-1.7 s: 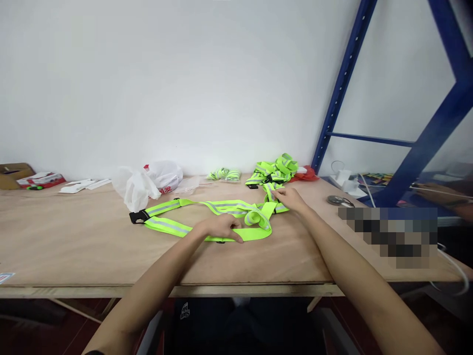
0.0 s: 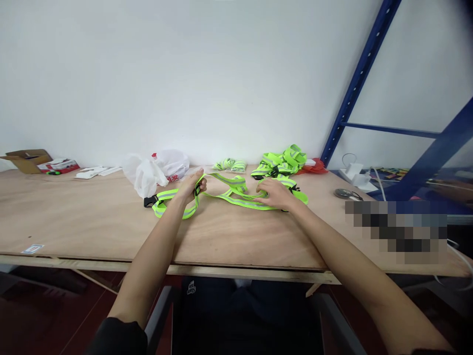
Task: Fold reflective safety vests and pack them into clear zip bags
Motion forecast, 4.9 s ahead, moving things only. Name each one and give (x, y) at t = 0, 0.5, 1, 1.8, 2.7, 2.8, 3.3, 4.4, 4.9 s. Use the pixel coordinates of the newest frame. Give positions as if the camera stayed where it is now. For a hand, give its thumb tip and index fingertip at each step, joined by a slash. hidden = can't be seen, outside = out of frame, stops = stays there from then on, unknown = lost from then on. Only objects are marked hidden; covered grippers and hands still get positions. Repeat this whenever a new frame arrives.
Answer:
neon green reflective strap vest: (234, 191) (234, 189) (235, 189) (236, 182) (235, 192) (235, 192) (232, 186) (239, 168) (234, 146)
left hand: (205, 168)/(201, 177) (219, 185)/(214, 184) (199, 167)/(209, 161) (190, 161)/(187, 150) (212, 170)/(216, 168) (210, 169)/(214, 166) (182, 161)/(184, 158) (166, 135)/(159, 126) (120, 84)/(127, 80)
right hand: (255, 196)/(258, 195) (266, 180)/(262, 178) (269, 181)/(266, 182) (275, 175)/(276, 176) (252, 191)/(252, 191) (247, 198)/(244, 192) (266, 189)/(252, 186) (280, 166)/(289, 165) (320, 108)/(329, 113)

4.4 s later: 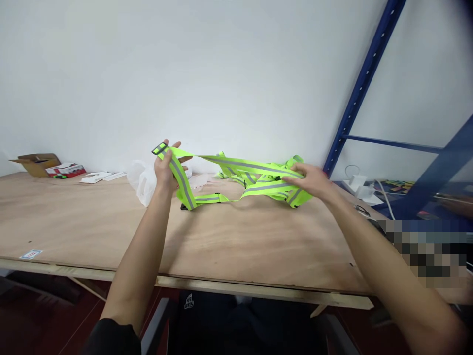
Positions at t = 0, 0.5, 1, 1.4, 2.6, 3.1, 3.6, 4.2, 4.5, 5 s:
neon green reflective strap vest: (240, 179) (235, 159) (233, 177) (229, 182) (238, 214) (240, 213) (245, 214) (252, 215) (257, 219) (246, 217)
left hand: (170, 147)/(164, 137) (130, 101)/(137, 97) (107, 97)/(117, 104) (92, 25)/outside (288, 193)/(288, 188) (245, 217)/(234, 216) unknown
right hand: (281, 179)/(291, 178) (319, 124)/(328, 129) (319, 135)/(321, 138) (280, 149)/(282, 155) unknown

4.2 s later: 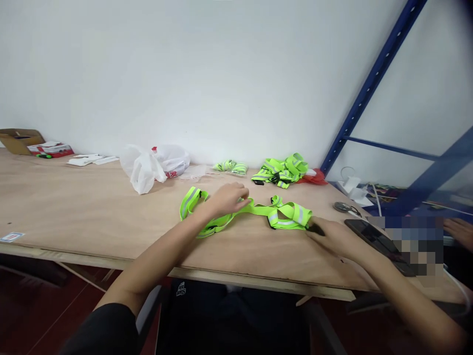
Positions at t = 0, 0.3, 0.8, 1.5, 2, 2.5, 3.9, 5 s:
neon green reflective strap vest: (250, 208) (255, 212) (244, 210) (244, 213) (236, 206) (231, 204) (230, 205) (240, 212)
left hand: (249, 201)/(247, 200) (253, 215)/(255, 211) (230, 207)/(232, 208) (254, 198)/(256, 196) (242, 187)/(243, 185) (231, 167)/(229, 167) (270, 212)/(270, 208) (249, 189)/(249, 180)
right hand: (308, 229)/(304, 225) (310, 230)/(303, 226) (314, 239)/(302, 232) (316, 242)/(302, 233) (316, 242)/(302, 234) (315, 242)/(303, 234) (317, 244)/(310, 235) (329, 245)/(324, 236)

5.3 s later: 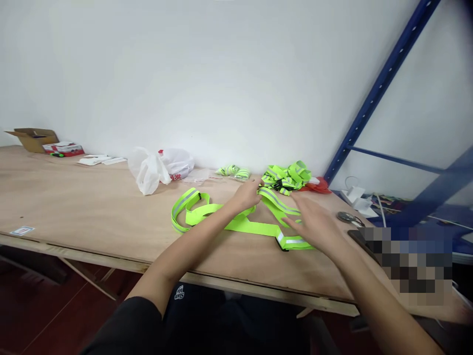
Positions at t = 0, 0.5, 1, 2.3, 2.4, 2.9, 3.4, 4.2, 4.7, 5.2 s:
neon green reflective strap vest: (242, 217) (239, 217) (244, 222) (238, 210) (239, 209) (251, 204) (248, 204) (252, 185) (264, 182) (254, 202)
left hand: (257, 197)/(263, 188) (245, 196)/(252, 178) (256, 204)/(266, 191) (229, 189)/(228, 193) (223, 187)/(226, 189) (201, 163)/(203, 158) (196, 163)/(191, 156) (164, 106)/(157, 101) (135, 91)/(133, 89) (167, 129)/(159, 131)
right hand: (286, 219)/(287, 199) (267, 196)/(262, 189) (257, 205)/(256, 196) (287, 198)/(280, 185) (289, 198)/(282, 185) (298, 191)/(297, 187) (301, 194)/(300, 183) (370, 156)/(363, 155) (404, 142)/(422, 123) unknown

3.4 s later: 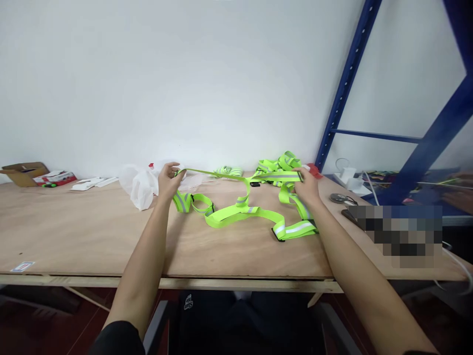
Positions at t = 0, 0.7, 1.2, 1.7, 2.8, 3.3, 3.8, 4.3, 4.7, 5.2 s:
neon green reflective strap vest: (243, 201) (238, 183) (246, 179) (246, 199) (241, 206) (241, 207) stops
left hand: (186, 171)/(179, 165) (141, 122)/(134, 118) (108, 113)/(106, 112) (148, 143)/(142, 146) (237, 211)/(231, 211) (235, 212)/(238, 210) (234, 205)/(234, 209) (239, 213)/(242, 206) (246, 220)/(243, 219) (249, 230)/(246, 221)
right hand: (292, 183)/(291, 173) (340, 137)/(337, 137) (364, 119)/(381, 99) unknown

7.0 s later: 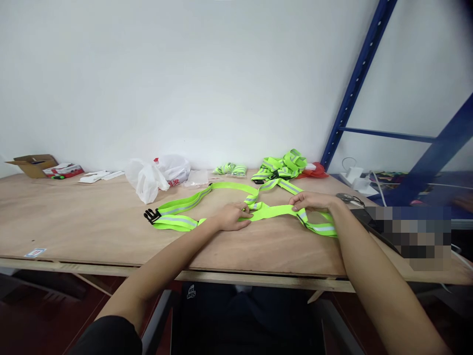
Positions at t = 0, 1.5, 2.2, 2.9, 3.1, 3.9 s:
left hand: (250, 222)/(252, 219) (262, 243)/(260, 231) (262, 246)/(260, 223) (273, 241)/(268, 222) (275, 243)/(268, 221) (278, 241)/(267, 231)
right hand: (292, 212)/(291, 210) (265, 214)/(255, 215) (264, 196)/(259, 193) (264, 204)/(255, 199) (259, 199)/(258, 202) (259, 201)/(252, 192)

